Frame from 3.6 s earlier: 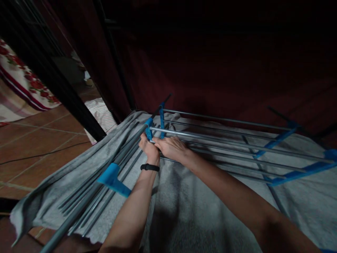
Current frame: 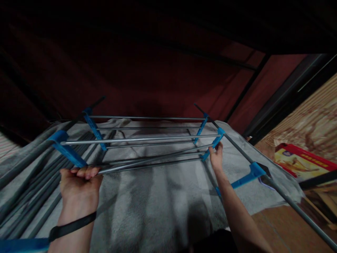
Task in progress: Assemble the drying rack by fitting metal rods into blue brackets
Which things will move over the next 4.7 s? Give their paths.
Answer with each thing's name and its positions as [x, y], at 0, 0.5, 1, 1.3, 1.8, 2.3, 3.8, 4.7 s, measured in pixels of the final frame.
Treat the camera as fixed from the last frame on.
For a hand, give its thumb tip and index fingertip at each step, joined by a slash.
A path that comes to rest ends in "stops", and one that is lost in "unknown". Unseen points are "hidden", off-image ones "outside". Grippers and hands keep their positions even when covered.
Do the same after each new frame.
thin grey metal rod: hidden [154, 161] [148, 164] [144, 164] [154, 175] [174, 194] [173, 200] [173, 201]
right hand: [210, 148]/[213, 143] [210, 145]/[210, 144] [211, 143]/[212, 145] [208, 150]/[211, 145] [189, 178]/[181, 167] [159, 200]/[143, 199] [142, 215]/[134, 208] [143, 217]/[133, 211]

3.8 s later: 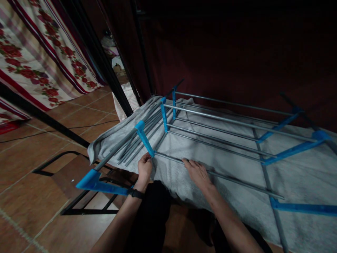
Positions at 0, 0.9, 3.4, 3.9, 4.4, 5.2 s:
thin grey metal rod: [213, 173] [213, 173] [204, 172] [203, 169] [200, 168] [198, 166]
left hand: [151, 160]/[152, 156] [151, 160]/[153, 155] [154, 159]/[151, 150] [247, 190]/[254, 184] [270, 200]/[277, 199] [272, 203]/[274, 199]

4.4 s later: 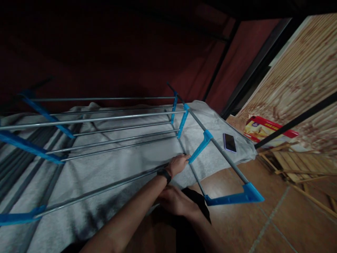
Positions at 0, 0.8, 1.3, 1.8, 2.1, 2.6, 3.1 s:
right hand: [160, 196]/[156, 198] [191, 149]/[191, 153] stops

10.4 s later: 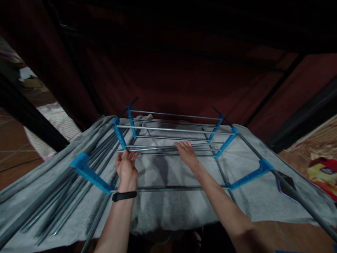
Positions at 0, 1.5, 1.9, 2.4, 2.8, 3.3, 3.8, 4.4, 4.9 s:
thin grey metal rod: [170, 147] [172, 143] [172, 144] [172, 143] [173, 144] [172, 143] [183, 141] stops
left hand: [127, 152]/[124, 151] [132, 144]/[131, 144] [131, 144]/[131, 144] [132, 144]/[133, 142] [133, 147]/[133, 143] [134, 143]/[134, 142] [139, 139]/[138, 143] [136, 141]/[138, 142] [137, 142]/[139, 147]
right hand: [179, 149]/[174, 144] [180, 146]/[174, 141] [181, 146]/[174, 142] [181, 145]/[176, 141] [185, 147]/[180, 142] [199, 146]/[195, 140] [158, 144]/[151, 142] [125, 142]/[129, 138] [127, 141]/[129, 139]

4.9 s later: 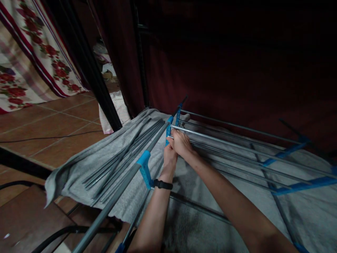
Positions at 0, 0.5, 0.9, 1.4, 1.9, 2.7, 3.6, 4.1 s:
left hand: [178, 142]/[178, 147] [171, 136]/[171, 132] [171, 137]/[168, 131] [172, 139]/[169, 133] [172, 139]/[170, 133] [173, 139]/[170, 133] [172, 141]/[172, 135] [173, 140]/[172, 135]
right hand: [168, 138]/[170, 136] [168, 136]/[169, 137] [170, 137]/[169, 138] [172, 138]/[169, 138] [172, 138]/[170, 136] [173, 139]/[170, 134] stops

